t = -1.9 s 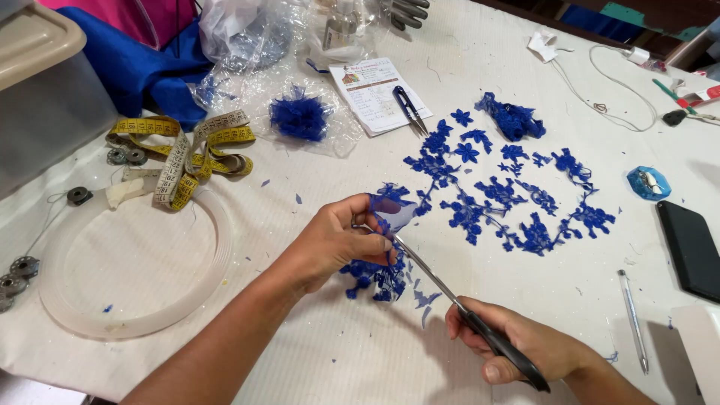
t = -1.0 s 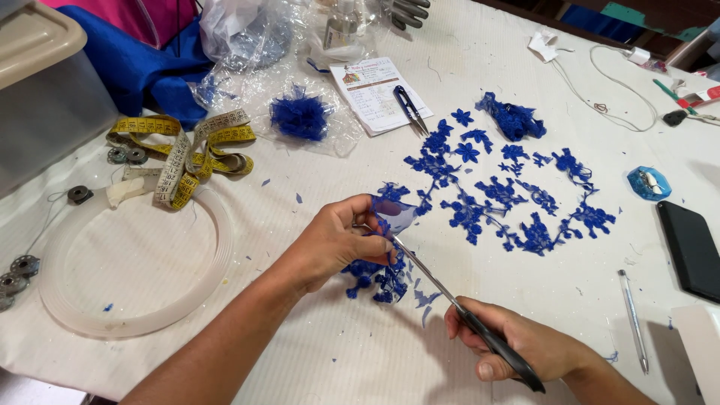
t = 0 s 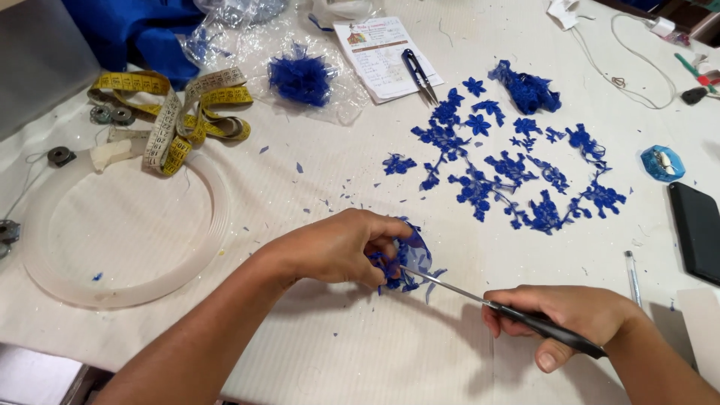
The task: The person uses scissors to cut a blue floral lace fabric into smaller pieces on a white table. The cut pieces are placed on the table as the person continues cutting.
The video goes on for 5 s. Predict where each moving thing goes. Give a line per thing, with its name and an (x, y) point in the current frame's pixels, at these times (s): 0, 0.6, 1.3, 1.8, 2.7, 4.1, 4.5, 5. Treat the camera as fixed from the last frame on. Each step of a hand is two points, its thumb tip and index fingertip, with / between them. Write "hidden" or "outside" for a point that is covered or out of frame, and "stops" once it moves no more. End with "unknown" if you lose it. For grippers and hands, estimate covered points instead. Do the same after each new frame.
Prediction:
large black-handled scissors: (501, 308) (493, 311) (491, 311) (490, 312) (512, 300) (482, 278) (478, 275) (476, 275)
blue floral lace piece with sheer mesh: (401, 259) (398, 262) (399, 262) (400, 261) (403, 256) (399, 236) stops
left hand: (383, 285)/(413, 239) (384, 289)/(415, 255) (382, 294)/(412, 261) (378, 294)/(409, 268) (396, 264)/(412, 238) (389, 195)/(399, 205) (395, 204)/(406, 193) (399, 209)/(405, 196)
right hand: (542, 356)/(477, 326) (533, 362)/(475, 335) (529, 360)/(480, 339) (526, 358)/(487, 342) (558, 342)/(485, 312) (466, 346)/(477, 285) (457, 340)/(472, 282) (455, 339)/(469, 278)

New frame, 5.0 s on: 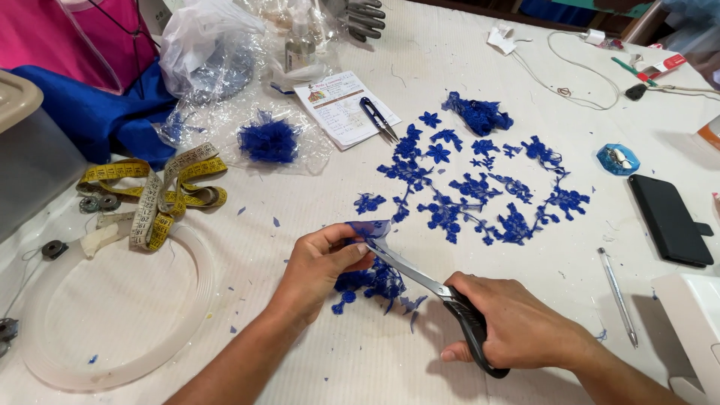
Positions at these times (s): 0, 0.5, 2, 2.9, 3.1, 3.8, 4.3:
left hand: (365, 246)/(371, 233) (369, 250)/(371, 236) (361, 238)/(365, 220) stops
right hand: (438, 363)/(446, 299) (436, 348)/(444, 293) (437, 350)/(443, 303) (437, 353)/(439, 310) (438, 353)/(438, 309) (431, 354)/(440, 310) (429, 364)/(432, 316)

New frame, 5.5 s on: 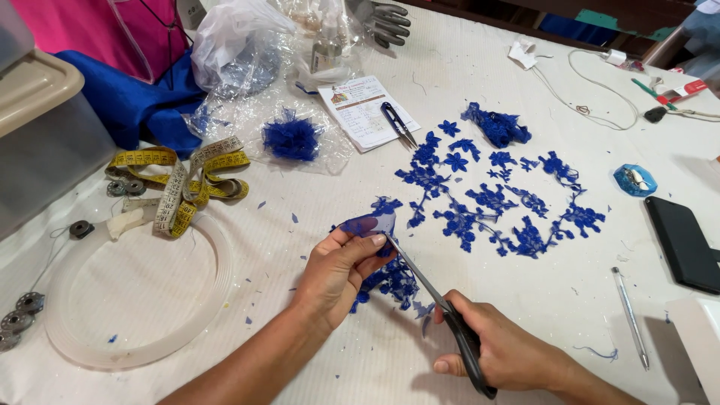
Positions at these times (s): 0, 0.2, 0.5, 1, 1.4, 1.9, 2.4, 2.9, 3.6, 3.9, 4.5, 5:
large black-handled scissors: (448, 312) (449, 313) (450, 316) (449, 316) (446, 318) (444, 319) (440, 319) (444, 317) (465, 308) stops
right hand: (427, 364)/(433, 329) (438, 365)/(431, 335) (457, 364)/(433, 341) (456, 366)/(433, 342) (454, 369)/(428, 342) (449, 369)/(427, 345) (437, 363)/(422, 342) (441, 361)/(422, 341) (486, 359)/(445, 330) (480, 362)/(443, 330) (473, 359)/(442, 331) (474, 358)/(443, 329)

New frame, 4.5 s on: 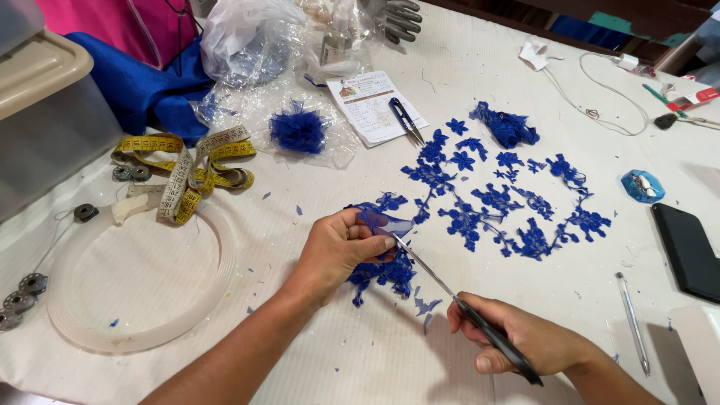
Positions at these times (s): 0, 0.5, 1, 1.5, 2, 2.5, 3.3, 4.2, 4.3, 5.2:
large black-handled scissors: (465, 307) (465, 307) (465, 307) (466, 307) (465, 306) (466, 307) (489, 285) (480, 318) (478, 318) (471, 314)
left hand: (391, 242)/(388, 226) (390, 242)/(388, 226) (391, 242)/(388, 225) (390, 243)/(388, 225) (390, 242)/(388, 224) (390, 242)/(387, 224) (382, 231)/(379, 206) (384, 262)/(406, 251) (385, 260)/(405, 250) (388, 260)/(397, 253)
right hand: (475, 358)/(444, 330) (477, 358)/(445, 328) (483, 357)/(446, 331) (482, 359)/(449, 332) (481, 360)/(449, 332) (484, 360)/(448, 331) (494, 338)/(464, 304) (509, 362)/(461, 339) (506, 361)/(460, 342) (491, 358)/(451, 336)

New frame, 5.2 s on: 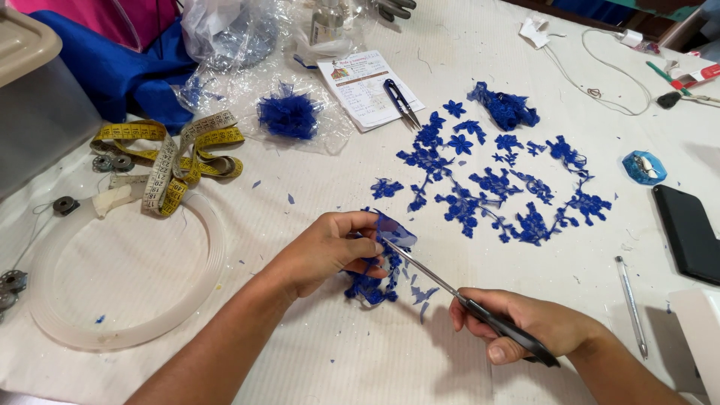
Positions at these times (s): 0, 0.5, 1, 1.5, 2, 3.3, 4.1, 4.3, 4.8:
large black-handled scissors: (468, 303) (460, 302) (451, 301) stops
left hand: (383, 249)/(392, 242) (388, 254)/(403, 242) (396, 265)/(407, 248) (399, 265)/(407, 248) (399, 265)/(406, 248) (403, 267)/(400, 253) (404, 268)/(401, 254) (403, 268)/(398, 254) (397, 267)/(399, 250)
right hand: (489, 348)/(448, 325) (487, 352)/(439, 324) (475, 354)/(432, 328) (464, 356)/(433, 328) stops

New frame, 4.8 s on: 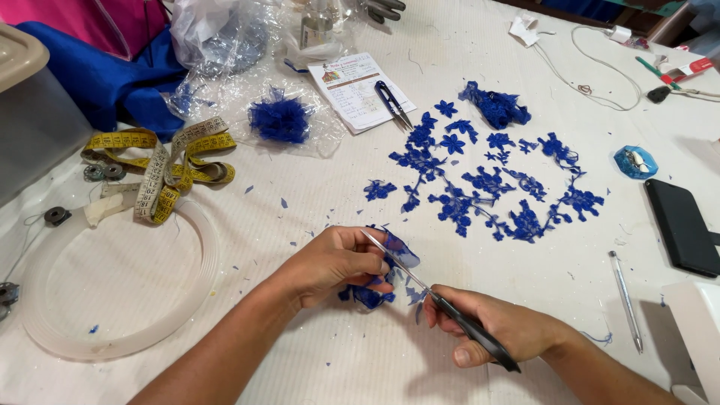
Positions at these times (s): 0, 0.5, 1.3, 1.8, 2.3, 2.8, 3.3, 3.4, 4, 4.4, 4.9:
large black-handled scissors: (440, 300) (443, 312) (441, 316) (441, 309) (442, 303) (455, 289) (467, 266) (471, 244) (421, 151) (419, 161) (429, 175)
blue floral lace piece with sheer mesh: (384, 270) (385, 277) (386, 279) (386, 276) (382, 256) (379, 240) (360, 212) (358, 208) (378, 207) (379, 207) (396, 219)
left hand: (389, 269)/(391, 251) (388, 290)/(399, 277) (384, 292)/(397, 276) (389, 285)/(398, 261) (392, 264)/(395, 232) (391, 246)/(381, 201) (384, 247)/(373, 198) (388, 251)/(376, 202) (406, 271)/(397, 232) (403, 254)/(404, 237) (424, 235)/(410, 218)
right hand: (455, 355)/(426, 328) (476, 369)/(430, 339) (467, 373)/(430, 343) (464, 365)/(424, 334) (461, 351)/(422, 328) (459, 346)/(434, 312) (450, 318)/(441, 285) (447, 297)/(442, 266) (433, 193)/(390, 177) (420, 214)/(384, 183) (448, 243)/(393, 200)

